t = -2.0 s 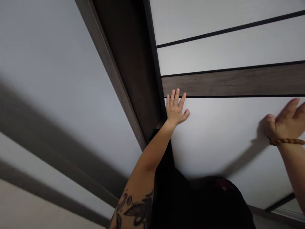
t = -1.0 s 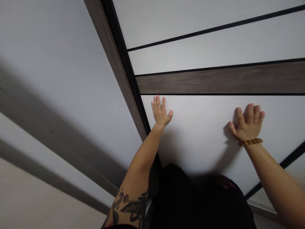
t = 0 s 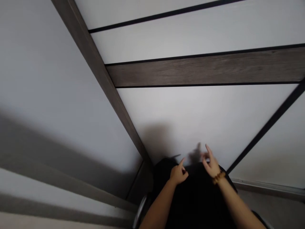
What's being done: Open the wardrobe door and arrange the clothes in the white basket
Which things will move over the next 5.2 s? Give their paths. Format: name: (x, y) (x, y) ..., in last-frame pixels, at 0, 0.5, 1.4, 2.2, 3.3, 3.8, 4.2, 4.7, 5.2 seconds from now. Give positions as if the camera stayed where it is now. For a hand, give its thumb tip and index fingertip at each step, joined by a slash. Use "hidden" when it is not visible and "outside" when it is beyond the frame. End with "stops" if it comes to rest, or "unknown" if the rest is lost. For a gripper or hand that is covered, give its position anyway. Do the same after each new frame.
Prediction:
white sliding wardrobe door with wood stripe: (203, 99) (203, 99) (203, 99) (202, 99) (198, 98) (194, 99) (203, 97) (214, 97) (240, 99)
left hand: (185, 172)/(184, 156) (185, 174)/(180, 154) (174, 148)/(163, 136) (151, 134)/(138, 128) (153, 134)/(151, 129) (161, 140)/(159, 132) (159, 146)/(163, 141) (157, 161)/(161, 158) (158, 158)/(162, 157)
right hand: (203, 159)/(207, 144) (199, 174)/(203, 157) (198, 169)/(196, 160) (206, 146)/(211, 135) (177, 152)/(187, 143) (164, 148)/(167, 137) (162, 138)/(167, 129) (173, 138)/(176, 132) (185, 137)/(190, 136)

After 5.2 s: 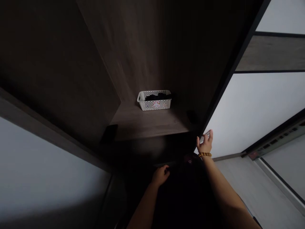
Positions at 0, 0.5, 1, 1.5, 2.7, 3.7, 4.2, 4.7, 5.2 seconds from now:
white sliding wardrobe door with wood stripe: (269, 92) (271, 94) (274, 97) stops
white perforated plastic basket: (155, 101) (155, 101) (155, 101) (155, 101) (156, 114) (156, 119) (159, 119) (163, 120) (163, 120)
black folded umbrella: (158, 97) (158, 97) (158, 97) (158, 97) (159, 112) hidden hidden hidden hidden
left hand: (168, 172)/(170, 168) (168, 171)/(170, 167) (152, 137)/(152, 132) (146, 110)/(138, 108) (145, 128)/(140, 124) (144, 135)/(139, 132) unknown
right hand: (198, 137)/(201, 134) (206, 136)/(209, 134) (177, 131)/(178, 127) (163, 110)/(170, 105) (170, 122)/(172, 118) unknown

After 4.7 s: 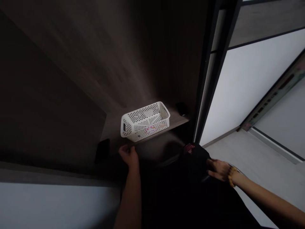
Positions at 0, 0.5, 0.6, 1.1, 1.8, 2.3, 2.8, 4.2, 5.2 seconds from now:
white sliding wardrobe door with wood stripe: (255, 67) (255, 67) (255, 68) (245, 70) (236, 73) (220, 74) (210, 77) (192, 80) (189, 78)
left hand: (133, 146)/(126, 143) (183, 170)/(183, 162) (181, 169)/(182, 161) (181, 146)/(183, 139) (195, 117)/(200, 98) (181, 126)/(184, 108) (193, 128)/(187, 110) (180, 137)/(168, 127) (179, 137)/(169, 129)
right hand: (206, 171)/(203, 161) (200, 112)/(212, 98) (200, 113)/(213, 99) (197, 121)/(203, 107) (179, 140)/(176, 126) (210, 110)/(224, 90) (203, 115)/(222, 94) (218, 120)/(228, 105) (220, 121)/(227, 105)

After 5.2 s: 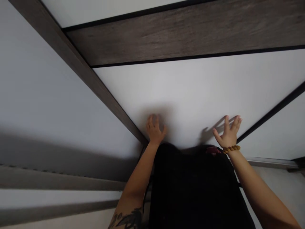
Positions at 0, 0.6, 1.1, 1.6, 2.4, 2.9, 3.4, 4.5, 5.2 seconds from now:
white sliding wardrobe door with wood stripe: (195, 76) (154, 83) (154, 83) (154, 83) (154, 83) (153, 83) (156, 83) (159, 85) (156, 86)
left hand: (164, 125)/(157, 115) (158, 149)/(157, 135) (159, 149)/(162, 142) (161, 149)/(165, 147) (160, 141)/(152, 133) (160, 141)/(154, 134) (157, 141)/(150, 133) (157, 140)/(150, 130) (133, 113)/(122, 109)
right hand: (213, 129)/(227, 115) (164, 148)/(167, 136) (163, 150)/(163, 146) unknown

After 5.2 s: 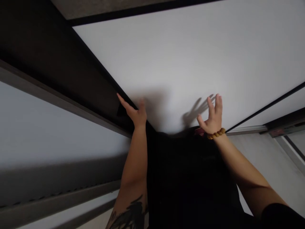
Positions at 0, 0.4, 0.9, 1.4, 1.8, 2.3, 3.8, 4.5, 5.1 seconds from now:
white sliding wardrobe door with wood stripe: (203, 48) (211, 48) (241, 45) (273, 40) (295, 43) outside (295, 73) stops
white perforated plastic basket: hidden hidden (162, 92) (162, 92) (162, 92) (162, 92) (163, 92) (163, 89) (158, 77)
black folded umbrella: hidden hidden hidden hidden hidden hidden (170, 89) (164, 89) (158, 75)
left hand: (143, 102)/(119, 97) (152, 96)/(133, 92) (168, 99)/(161, 98) (186, 117)/(180, 103) (189, 164)/(185, 146) (183, 182)/(181, 158) (156, 106)/(139, 88) (157, 96)/(143, 83) (154, 79)/(141, 71)
right hand: (198, 117)/(208, 99) (182, 116)/(185, 98) (186, 114)/(195, 97) (183, 110)/(192, 93) (197, 108)/(207, 93) (214, 106)/(229, 91) (190, 102)/(189, 88) (171, 97)/(180, 83) (164, 79)/(171, 72)

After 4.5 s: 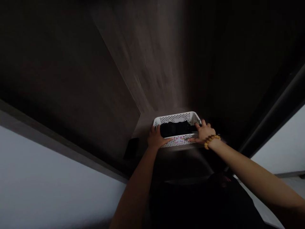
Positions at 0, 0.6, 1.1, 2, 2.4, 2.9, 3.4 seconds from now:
white sliding wardrobe door with wood stripe: (288, 140) (288, 140) (288, 140) (288, 140) (288, 140) (288, 140) outside
white perforated plastic basket: (177, 130) (170, 116) (169, 109) (169, 108) (171, 109) stops
black folded umbrella: (177, 128) (171, 115) (170, 107) (168, 105) (172, 106) stops
left hand: (172, 138)/(158, 125) (167, 120)/(156, 113) (166, 111)/(157, 107) (170, 132)/(166, 124) (172, 136)/(167, 129) (176, 149)/(169, 140) (203, 172)/(198, 151)
right hand: (187, 140)/(194, 123) (177, 119)/(182, 111) (175, 110)/(180, 104) (174, 109)/(179, 102) (175, 122)/(177, 108) outside (278, 111)/outside

